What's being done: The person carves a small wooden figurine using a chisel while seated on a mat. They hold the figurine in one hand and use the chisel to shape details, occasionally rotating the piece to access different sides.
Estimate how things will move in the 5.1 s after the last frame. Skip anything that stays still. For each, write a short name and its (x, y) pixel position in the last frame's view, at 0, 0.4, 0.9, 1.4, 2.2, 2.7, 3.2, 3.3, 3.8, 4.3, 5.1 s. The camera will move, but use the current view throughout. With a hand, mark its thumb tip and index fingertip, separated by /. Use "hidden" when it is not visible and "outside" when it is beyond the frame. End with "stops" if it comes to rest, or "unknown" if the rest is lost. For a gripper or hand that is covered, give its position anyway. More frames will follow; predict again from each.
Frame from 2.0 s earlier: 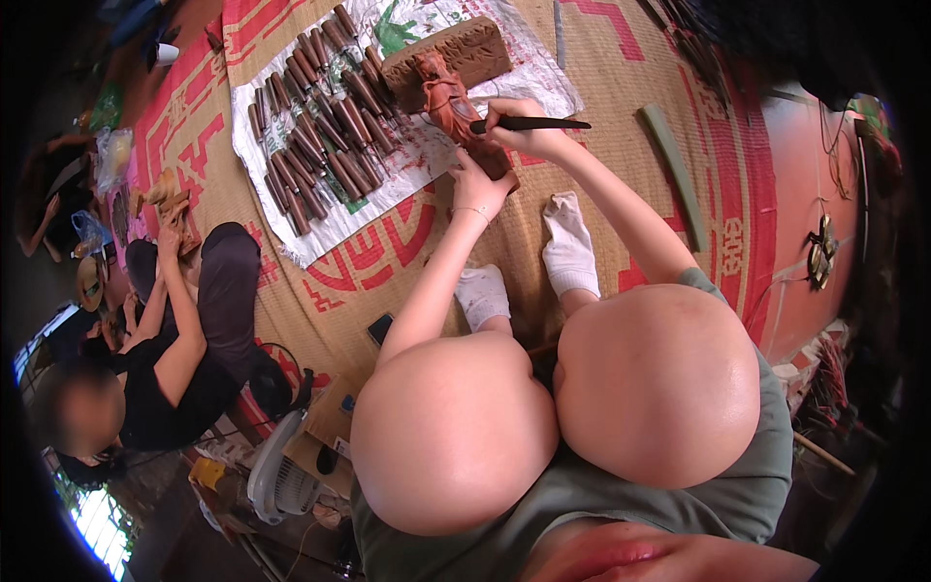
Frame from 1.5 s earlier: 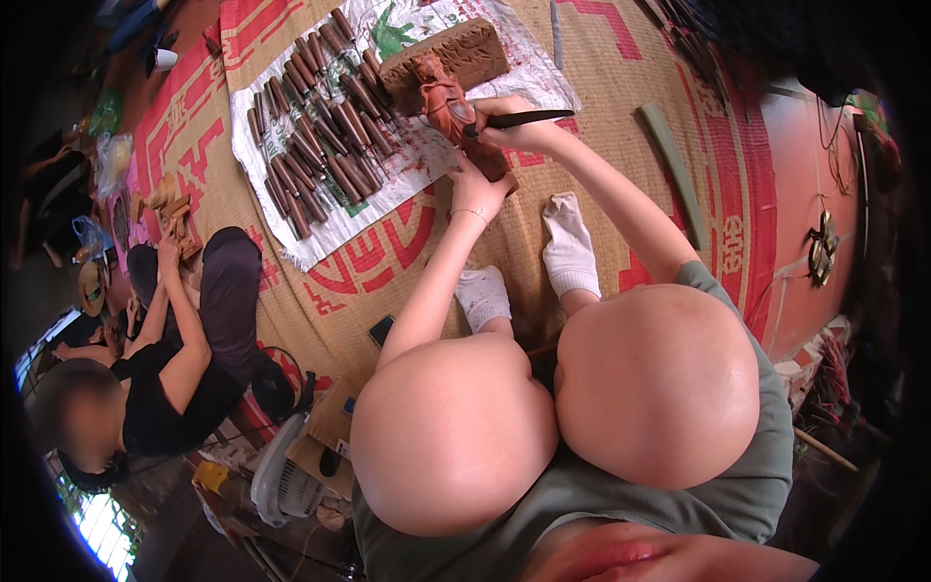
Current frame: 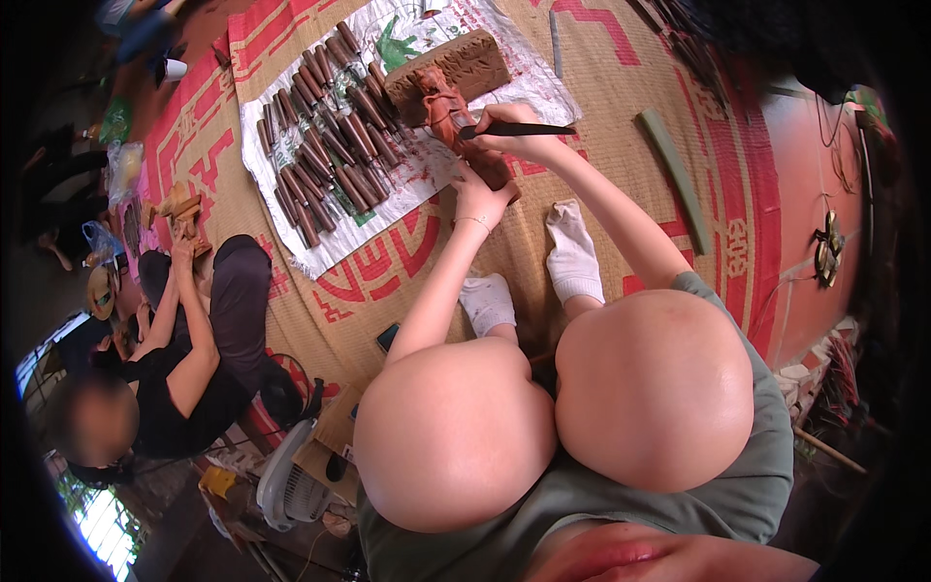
reddish wooden figurine: (458, 125) (459, 125) (463, 129) (462, 125) (452, 131) (455, 129) (452, 137) (450, 139) (452, 139) (451, 136) (436, 152)
long flat black chisel: (519, 129) (522, 132) (555, 140) (570, 155) (567, 197) (573, 216) (568, 224) (564, 224) (561, 221) (569, 209) (565, 208)
left hand: (515, 185)/(457, 162) (517, 184)/(459, 160) (517, 185)/(462, 161) (514, 180)/(462, 158) (508, 187)/(446, 171) (503, 193)/(440, 174) (494, 204)/(440, 177) (486, 207)/(436, 174) (495, 201)/(446, 155) (502, 189)/(451, 159) (460, 207)/(420, 180)
right hand: (481, 142)/(486, 134) (490, 142)/(495, 136) (519, 144)/(526, 142) (537, 155)/(542, 153) (524, 191)/(528, 189) (523, 212)/(527, 207) (517, 219)/(533, 211) (513, 222)/(528, 216) (509, 221)/(523, 214) (520, 206)/(531, 199) (518, 204)/(529, 199)

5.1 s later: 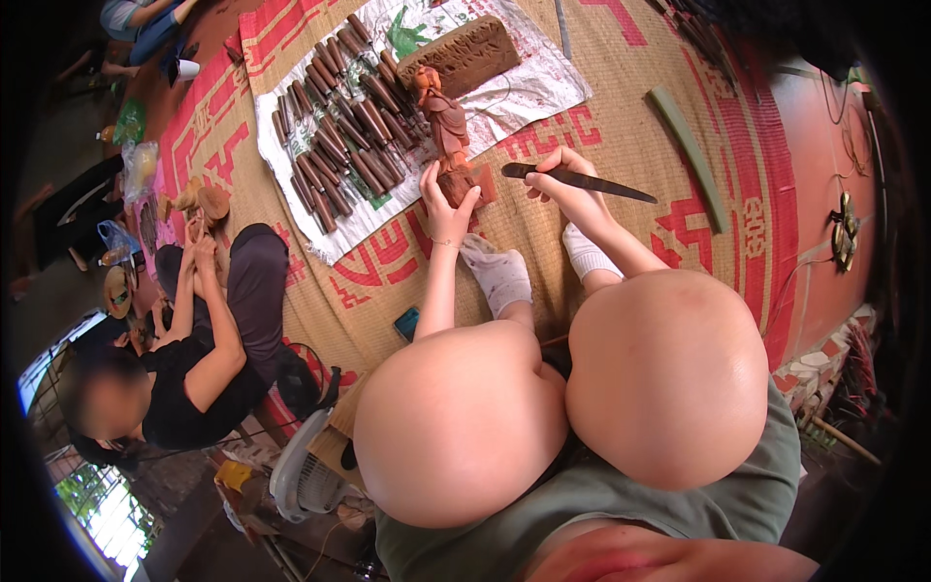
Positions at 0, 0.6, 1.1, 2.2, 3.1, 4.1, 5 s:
reddish wooden figurine: (449, 134) (443, 132) (461, 119) (462, 103) stops
long flat black chisel: (579, 180) (577, 182) (586, 182) (592, 181) (598, 175) (615, 187) (542, 112)
left hand: (475, 188)/(435, 162) (490, 183)/(427, 172) (495, 158)/(462, 149) (513, 145)/(461, 149) (506, 148)/(474, 146) (504, 152)/(464, 129) (509, 153)/(465, 129)
right hand: (532, 177)/(542, 172) (532, 178)/(542, 174) (541, 178)/(550, 175) (551, 174)/(559, 171) (560, 167)/(570, 166) (582, 179)/(587, 179) (505, 116)/(511, 111)

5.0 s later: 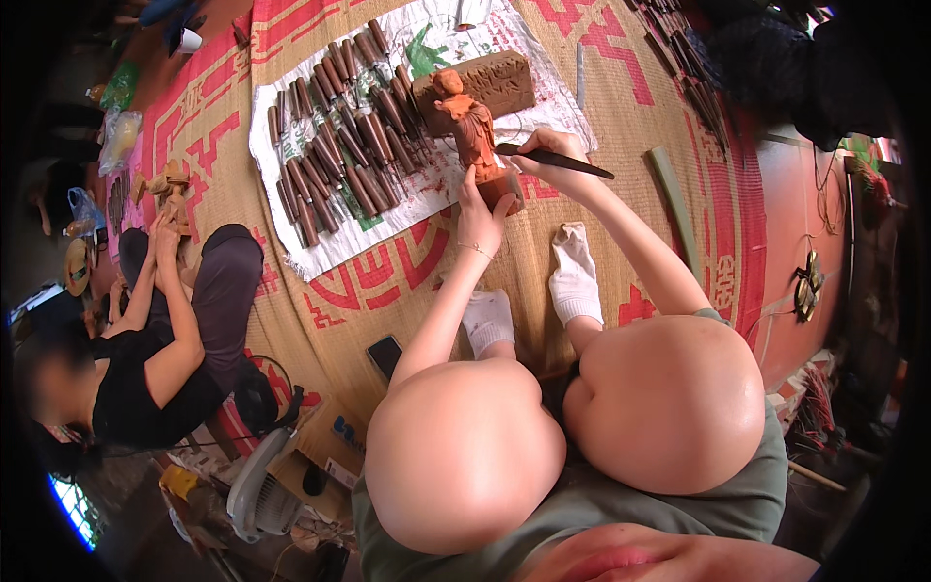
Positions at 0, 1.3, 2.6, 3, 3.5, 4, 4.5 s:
long flat black chisel: (556, 160) (538, 181) (526, 192) (540, 174) (529, 187) (532, 170) (535, 175)
left hand: (513, 194)/(472, 162) (528, 192)/(478, 180) stops
right hand: (519, 158)/(526, 153) (510, 172)/(510, 162) (504, 176)/(503, 162) (509, 168)/(513, 160) (502, 175)/(506, 166) (508, 169)/(508, 162) (508, 167)/(511, 163)

